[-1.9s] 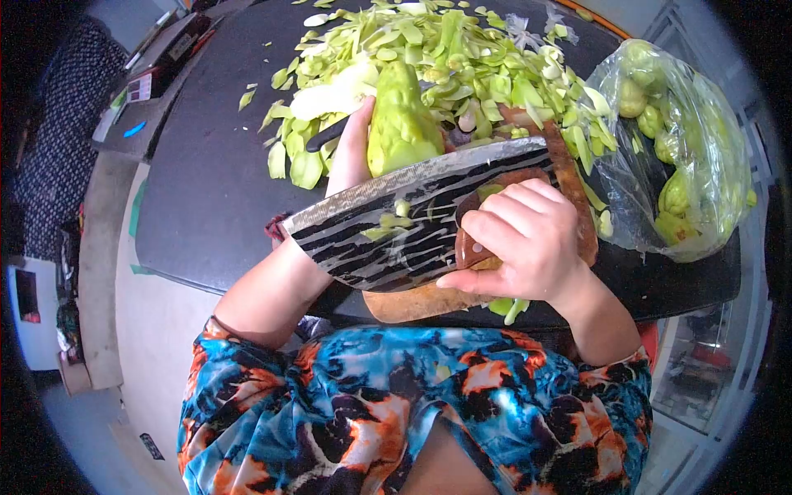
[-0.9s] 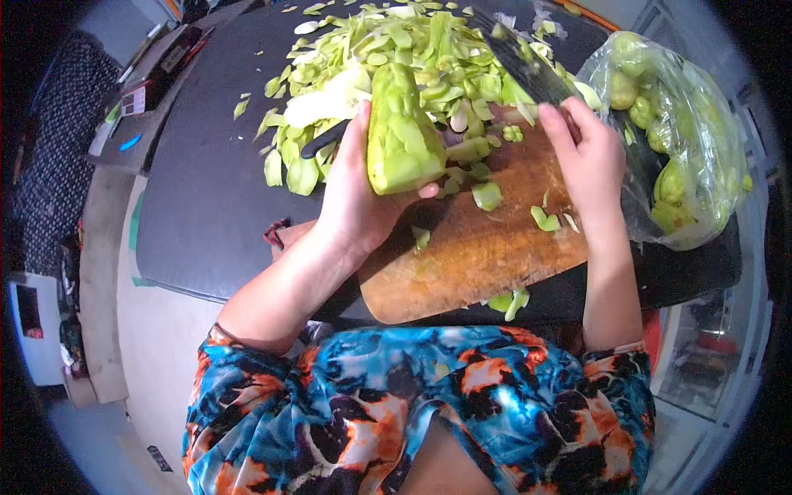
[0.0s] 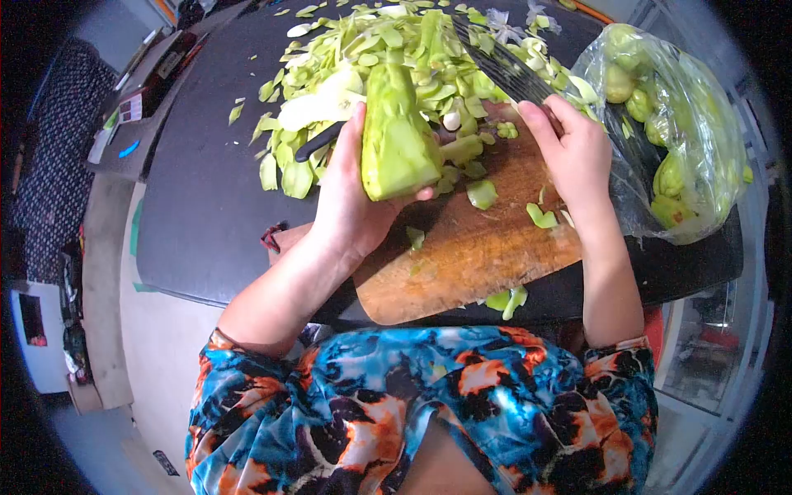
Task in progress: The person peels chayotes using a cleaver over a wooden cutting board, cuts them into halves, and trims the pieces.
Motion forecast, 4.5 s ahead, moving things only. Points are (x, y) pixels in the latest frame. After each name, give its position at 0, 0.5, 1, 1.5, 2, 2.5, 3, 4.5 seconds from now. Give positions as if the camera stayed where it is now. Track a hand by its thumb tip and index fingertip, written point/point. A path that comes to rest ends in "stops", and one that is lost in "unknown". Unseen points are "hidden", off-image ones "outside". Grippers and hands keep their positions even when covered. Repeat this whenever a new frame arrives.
green chayote: (396, 139) (389, 108) (393, 131) (453, 157) (393, 137) (390, 116) (375, 118) (379, 111)
striped cleaver with wooden handle: (507, 68) (424, 168) (476, 77) (492, 87) (512, 64) (418, 197) (417, 198) (426, 195)
left hand: (353, 108)/(408, 110) (340, 105)/(398, 110) (358, 103)/(407, 107) (463, 210)/(442, 126) (353, 108)/(416, 108) (354, 104)/(417, 95) (328, 92)/(397, 91) (327, 95)/(393, 91)
right hand: (512, 113)/(544, 130) (442, 227)/(497, 200) (505, 138)/(534, 143) (481, 175)/(488, 146) (523, 117)/(536, 126) (451, 269)/(495, 213) (444, 269)/(494, 214) (451, 265)/(512, 216)

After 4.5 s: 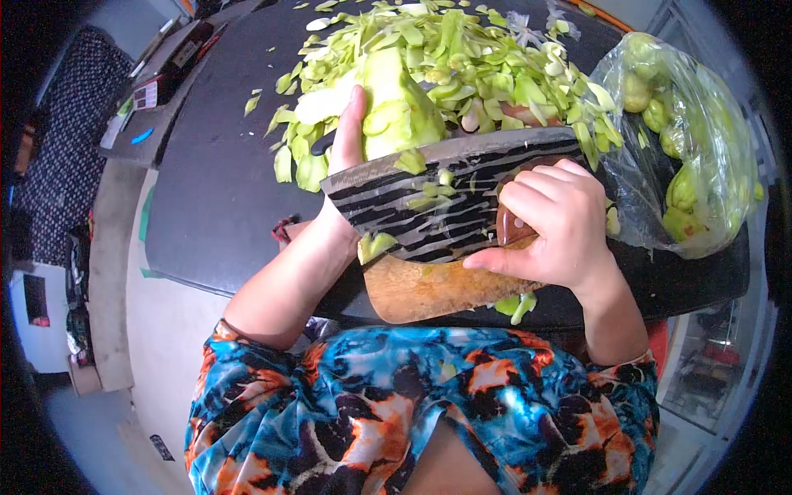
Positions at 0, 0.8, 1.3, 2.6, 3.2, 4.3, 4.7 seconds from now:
green chayote: (398, 109) (398, 102) (411, 131) (443, 147) (399, 121) (413, 109) (417, 133)
striped cleaver with wooden handle: (443, 196) (451, 179) (525, 72) (504, 75) (468, 139) (443, 192) (520, 77)
left hand: (347, 90)/(413, 90) (356, 91)/(435, 109) (363, 94)/(434, 112) (423, 112)/(466, 130) (352, 98)/(424, 107) (370, 88)/(462, 107) (366, 89)/(445, 110)
right hand: (465, 267)/(528, 221) (482, 248)/(538, 199) (535, 115)/(566, 140) (516, 146)/(540, 147) (478, 206)/(524, 185) (467, 263)/(521, 214) (530, 120)/(554, 139)

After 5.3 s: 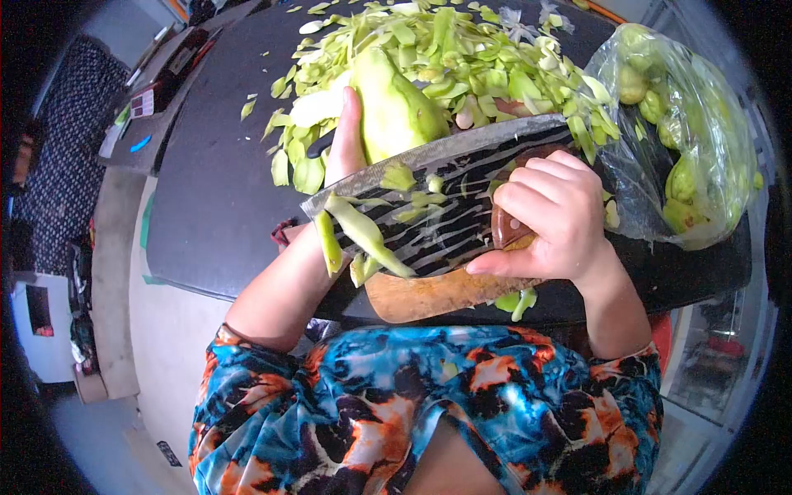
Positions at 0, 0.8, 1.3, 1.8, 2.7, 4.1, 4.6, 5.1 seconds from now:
green chayote: (396, 111) (392, 117) (384, 106) (390, 122) (399, 124) (468, 169) (451, 151) (438, 96)
striped cleaver with wooden handle: (433, 198) (433, 197) (440, 187) (489, 123) (509, 74) (483, 97) (544, 61) (452, 160)
left hand: (340, 89)/(430, 83) (336, 92)/(429, 98) (329, 91)/(406, 93) (328, 95)/(407, 97) (344, 93)/(409, 99) (437, 135)/(467, 131) (410, 116)/(461, 138) (405, 143)/(446, 148)
right hand: (468, 273)/(516, 212) (465, 266)/(518, 215) (476, 263)/(530, 200) (487, 180)/(535, 171) (520, 116)/(551, 135) (493, 174)/(503, 146) (544, 110)/(560, 117) (479, 234)/(518, 178)

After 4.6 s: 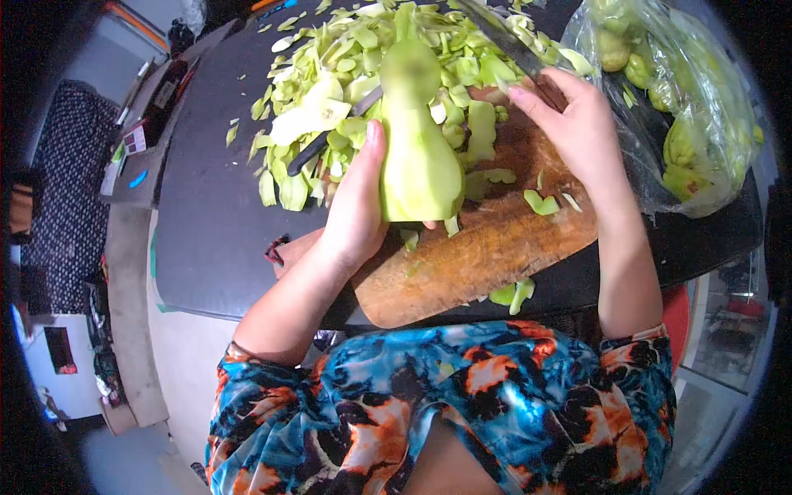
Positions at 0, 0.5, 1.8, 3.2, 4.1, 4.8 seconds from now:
green chayote: (417, 151) (397, 97) (342, 130) (333, 125) (337, 123) (340, 111)
striped cleaver with wooden handle: (505, 40) (413, 162) (392, 205) (397, 187) (398, 192) (409, 182)
left hand: (367, 123)/(428, 135) (367, 151)/(418, 147) (293, 116)/(362, 105) (281, 121)/(354, 105) (274, 113)/(341, 95) (280, 111)/(355, 92)
right hand: (513, 91)/(533, 96) (450, 234)/(487, 169) (425, 263)/(466, 218) (424, 247)/(476, 208) (436, 260)/(488, 196) (453, 238)/(508, 189)

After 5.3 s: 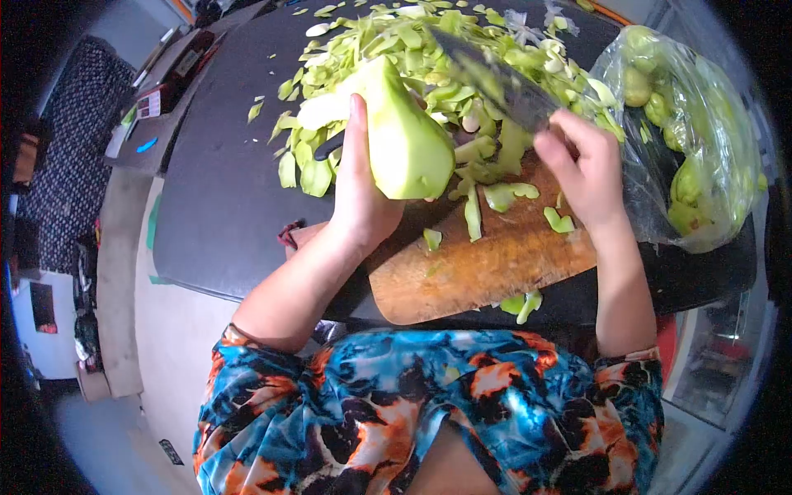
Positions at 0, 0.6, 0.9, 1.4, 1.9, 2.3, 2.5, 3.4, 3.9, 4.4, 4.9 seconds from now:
green chayote: (406, 134) (397, 103) (406, 159) (458, 181) (406, 121) (385, 125) (390, 116) (374, 113) (379, 107) (372, 95) (364, 102)
striped cleaver with wooden handle: (495, 80) (448, 182) (467, 139) (500, 81) (483, 87) (425, 210) (431, 186) (479, 119) (444, 169) (454, 157) (460, 148)
left hand: (349, 103)/(413, 103) (349, 99)/(418, 105) (355, 112)/(423, 113) (409, 128)/(465, 135) (370, 94)/(421, 108) (336, 98)/(409, 102) (347, 105)/(424, 114) (332, 99)/(405, 97) (332, 97)/(414, 107) (328, 94)/(398, 90) (324, 92)/(390, 85)
right hand: (522, 142)/(560, 153) (497, 244)/(544, 207) (494, 194)/(539, 171) (519, 124)/(555, 138) (523, 144)/(548, 154) (455, 273)/(499, 225) (459, 249)/(508, 211) (493, 184)/(545, 174) (468, 221)/(518, 196) (479, 219)/(531, 196) (473, 201)/(524, 189)

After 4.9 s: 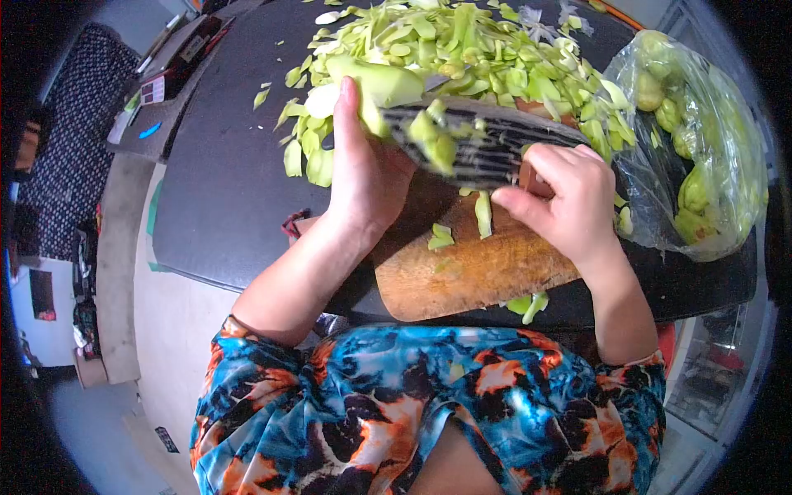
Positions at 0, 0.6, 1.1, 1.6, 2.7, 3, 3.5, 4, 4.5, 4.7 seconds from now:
green chayote: (379, 90) (401, 102) (404, 95) (401, 89) (428, 112) (414, 96) (411, 115) (398, 87) (401, 96) (408, 96)
striped cleaver with wooden handle: (476, 142) (452, 183) (458, 171) (463, 158) (525, 69) (455, 170) (442, 199) (464, 147) (449, 183) (448, 181)
left hand: (337, 77)/(405, 74) (348, 84)/(432, 94) (360, 82)/(437, 92) (355, 84)/(421, 85) (389, 89)/(446, 99) (373, 78)/(457, 103) (352, 94)/(442, 110) (344, 106)/(432, 102) (352, 91)/(438, 92) (351, 96)/(443, 92)
right hand: (488, 198)/(539, 188) (481, 247)/(533, 204) (481, 233)/(535, 201) (475, 221)/(533, 197) (548, 132)/(574, 150) (485, 232)/(531, 200) (461, 268)/(511, 222) (464, 218)/(522, 193) (479, 251)/(530, 207) (478, 250)/(528, 205)

